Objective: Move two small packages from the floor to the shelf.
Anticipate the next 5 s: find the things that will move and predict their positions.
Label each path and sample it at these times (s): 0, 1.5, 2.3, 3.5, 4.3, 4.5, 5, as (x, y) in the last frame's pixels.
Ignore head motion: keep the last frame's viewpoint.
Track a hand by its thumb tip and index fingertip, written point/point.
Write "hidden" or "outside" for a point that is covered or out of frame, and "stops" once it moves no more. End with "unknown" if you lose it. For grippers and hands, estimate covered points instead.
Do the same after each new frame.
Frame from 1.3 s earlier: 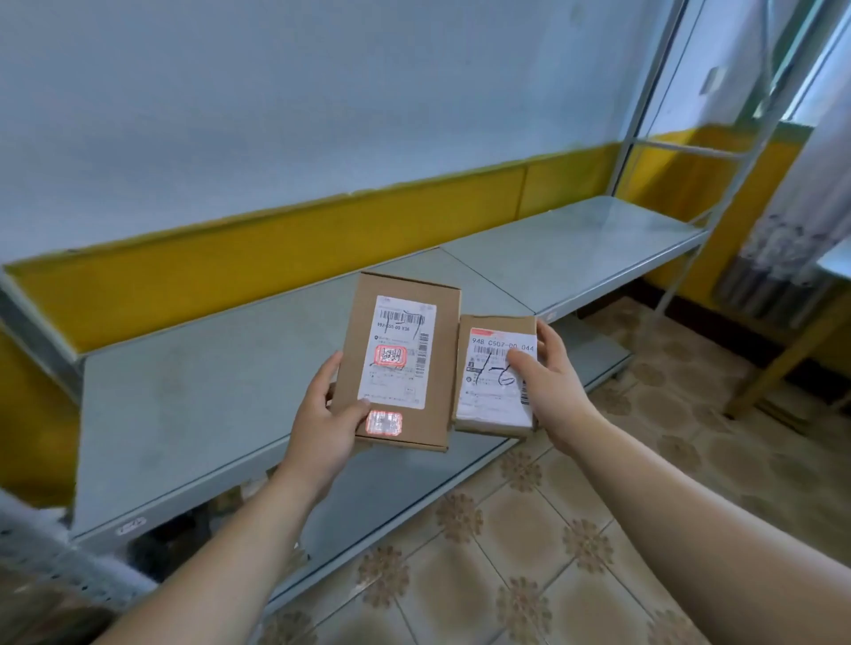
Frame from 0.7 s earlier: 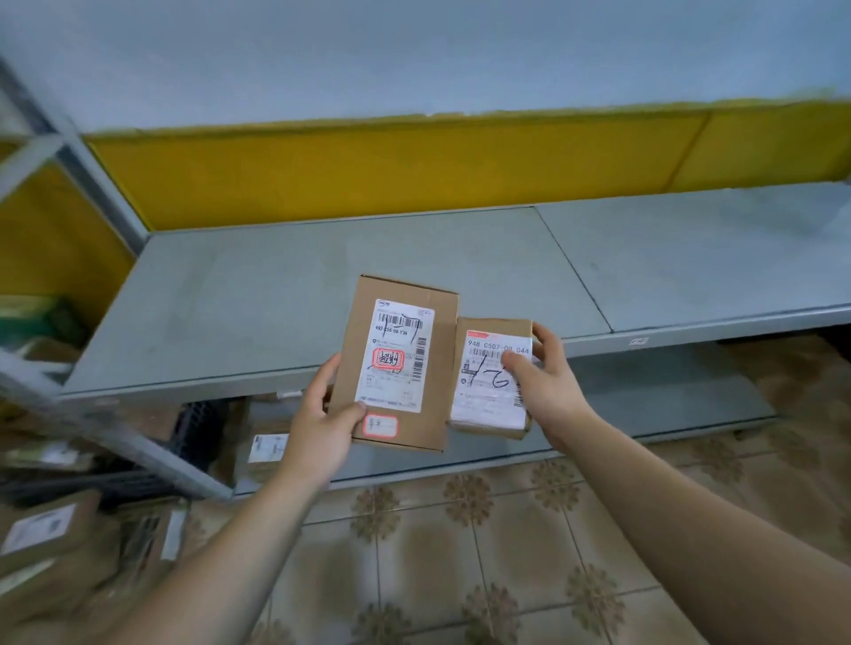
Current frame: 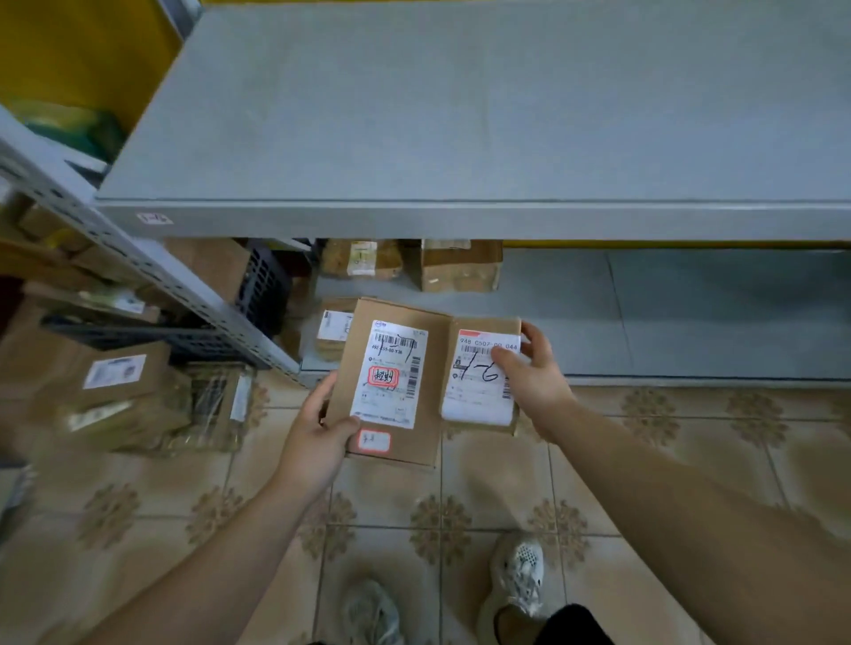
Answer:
flat brown box with white label and red stickers: (388, 380) (383, 330) (669, 434) (830, 329) (694, 340) (693, 332) (687, 302)
small brown box marked 1-6: (481, 374) (445, 321) (441, 327) stops
left hand: (355, 423)/(346, 369) (367, 349)/(350, 326) (605, 435)/(577, 375) (780, 349)/(740, 322) (639, 354)/(621, 329) (639, 354)/(621, 329) (648, 356)/(619, 328)
right hand: (497, 350)/(513, 323) (429, 338)/(447, 316) (696, 424)/(754, 396) (837, 323)/outside (701, 343)/(705, 316) (699, 350)/(683, 323) (676, 316)/(674, 296)

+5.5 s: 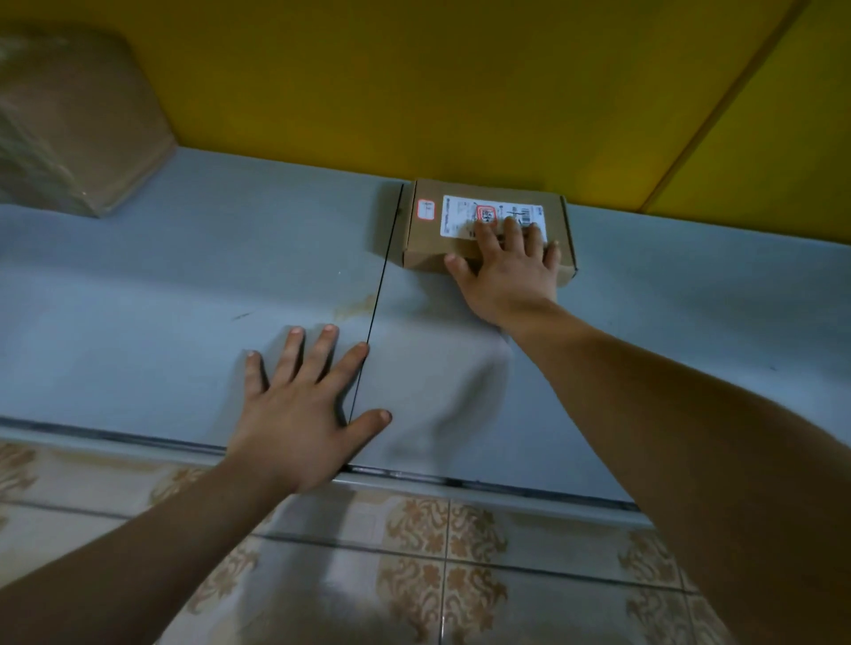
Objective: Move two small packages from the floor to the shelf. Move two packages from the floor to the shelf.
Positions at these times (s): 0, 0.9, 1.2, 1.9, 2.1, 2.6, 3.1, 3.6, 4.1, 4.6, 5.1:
flat brown box with white label and red stickers: (488, 230) (482, 203) (482, 203) hidden hidden hidden hidden hidden hidden hidden hidden
left hand: (382, 408)/(359, 331) (385, 411)/(363, 342) (269, 464)/(283, 339) unknown
right hand: (452, 257)/(481, 222) (464, 266)/(504, 221) (473, 320)/(546, 242) unknown

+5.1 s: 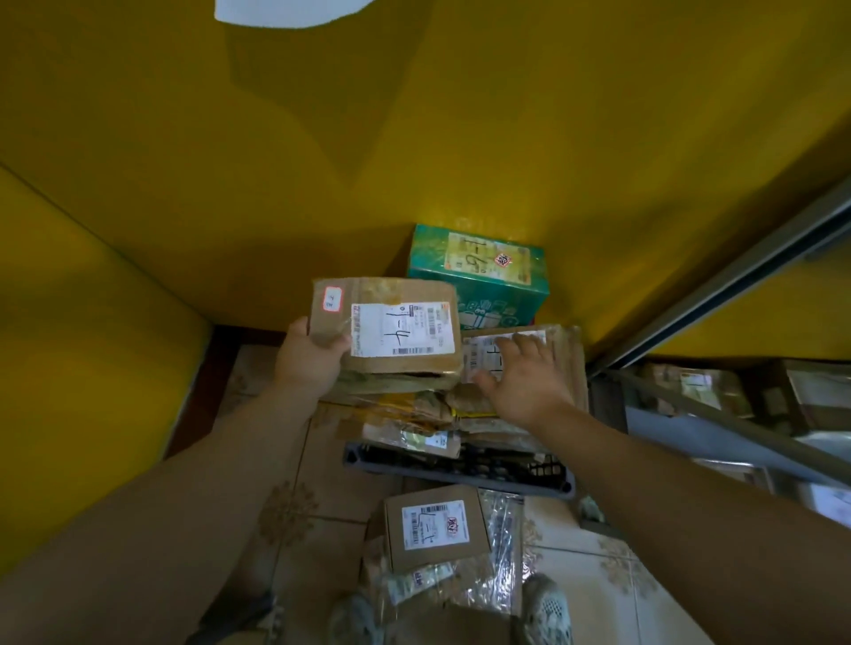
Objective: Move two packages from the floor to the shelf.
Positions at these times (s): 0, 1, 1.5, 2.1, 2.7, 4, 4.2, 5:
taped cardboard box marked 1-4: (387, 328) (371, 376) (382, 369) (369, 314) hidden hidden hidden hidden
taped cardboard box marked 1-5: (505, 368) (499, 371) (507, 362) (556, 243) outside hidden hidden hidden
left hand: (346, 336)/(323, 321) (345, 357)/(325, 328) (355, 349)/(337, 324) (322, 302)/(298, 275) unknown
right hand: (478, 362)/(497, 332) (501, 331)/(551, 307) (535, 365)/(570, 348) (628, 283)/(637, 285) unknown

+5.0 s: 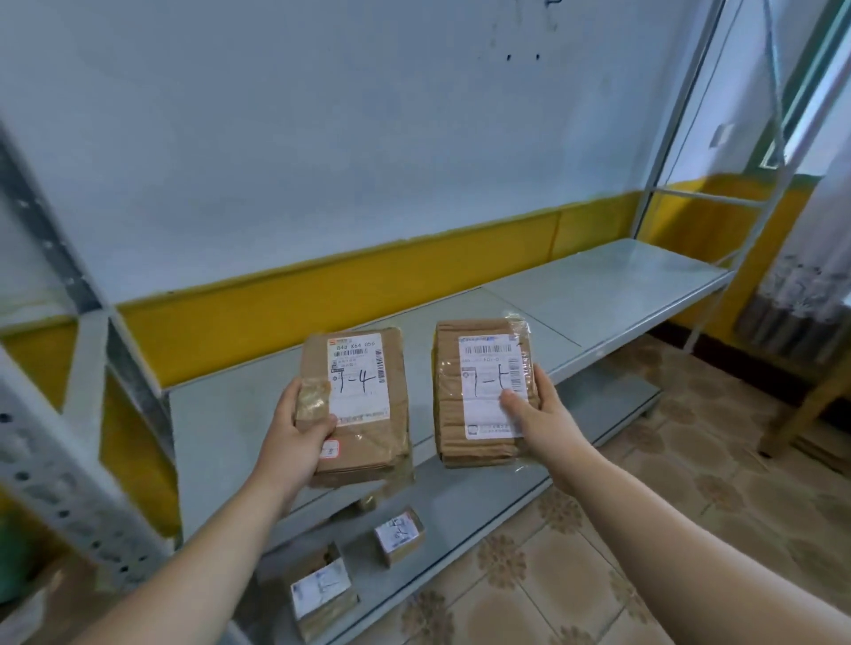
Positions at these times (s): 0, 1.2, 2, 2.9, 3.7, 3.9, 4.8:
taped cardboard box marked 1-4: (355, 403) (268, 395) (232, 356) (239, 359) stops
taped cardboard box marked 1-5: (484, 391) (351, 345) (342, 339) (384, 330) (639, 284) (661, 276) (589, 255)
left hand: (331, 416)/(302, 374) (284, 414)/(262, 385) (241, 365)/(231, 345) (359, 350)/(338, 357) (615, 300)/(590, 290) (636, 297)/(609, 288) (547, 313)/(519, 306)
right hand: (500, 393)/(522, 360) (335, 353)/(338, 337) (325, 362)/(338, 338) (380, 337)/(393, 327) (636, 291)/(652, 285) (657, 282)/(669, 277) (588, 273)/(564, 271)

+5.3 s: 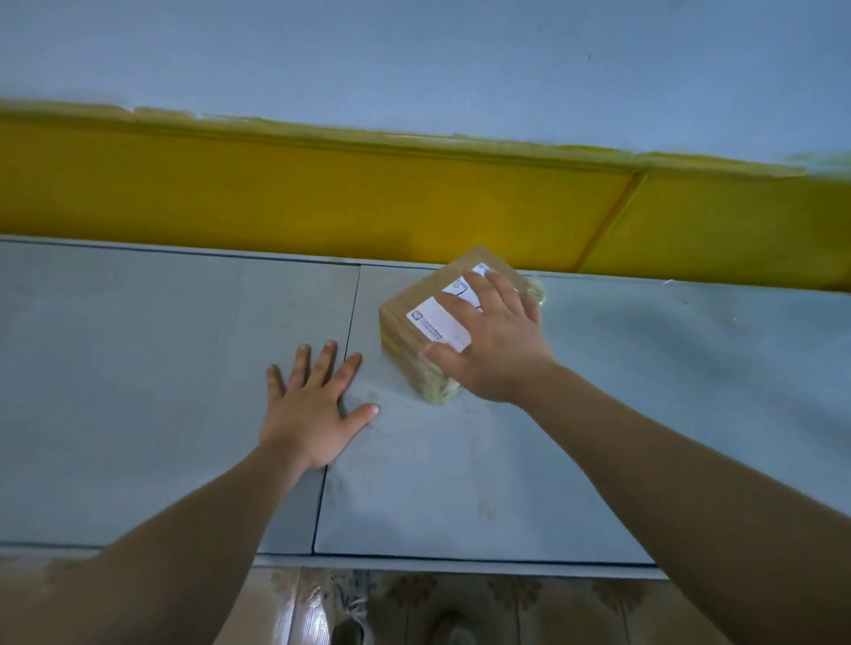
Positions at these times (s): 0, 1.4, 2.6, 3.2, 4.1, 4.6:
taped cardboard box marked 1-5: (456, 323) (411, 262) outside hidden hidden hidden
right hand: (420, 338)/(437, 287) (387, 285)/(420, 240) unknown

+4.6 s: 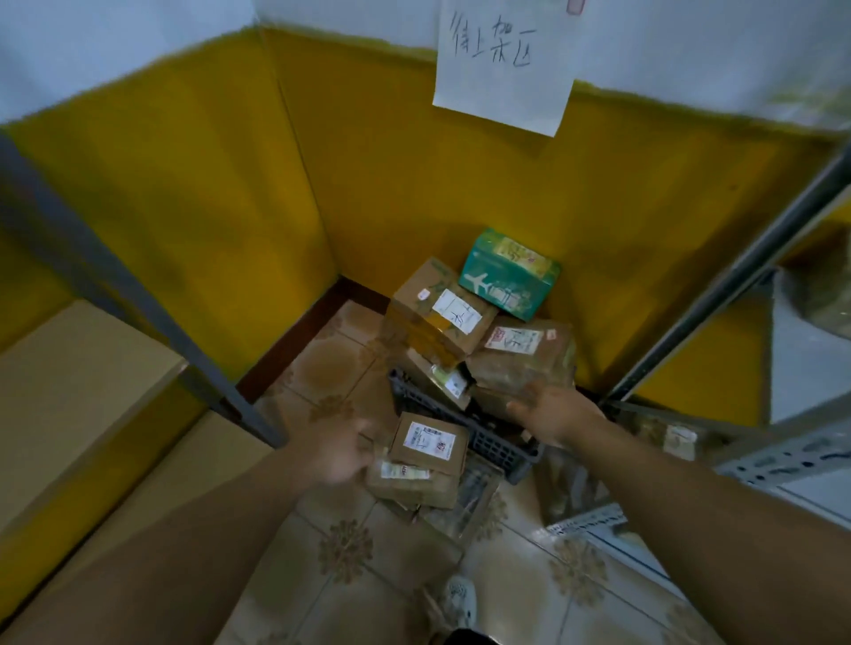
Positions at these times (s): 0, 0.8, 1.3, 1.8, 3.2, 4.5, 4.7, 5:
smooth brown box with white label and red stamp: (429, 443) (429, 441) (426, 452) (426, 451) (456, 394) hidden hidden hidden
plastic-taped package with yellow-green label: (410, 477) (410, 477) (410, 477) (410, 477) (365, 379) hidden hidden hidden
left hand: (381, 449)/(373, 416) (393, 439)/(389, 425) (401, 432)/(391, 412) (404, 441)/(406, 444) (342, 389)/(338, 378) unknown
right hand: (505, 399)/(525, 398) (438, 442)/(459, 433) (441, 450)/(463, 434) (428, 456)/(457, 451) (458, 395)/(491, 383) unknown

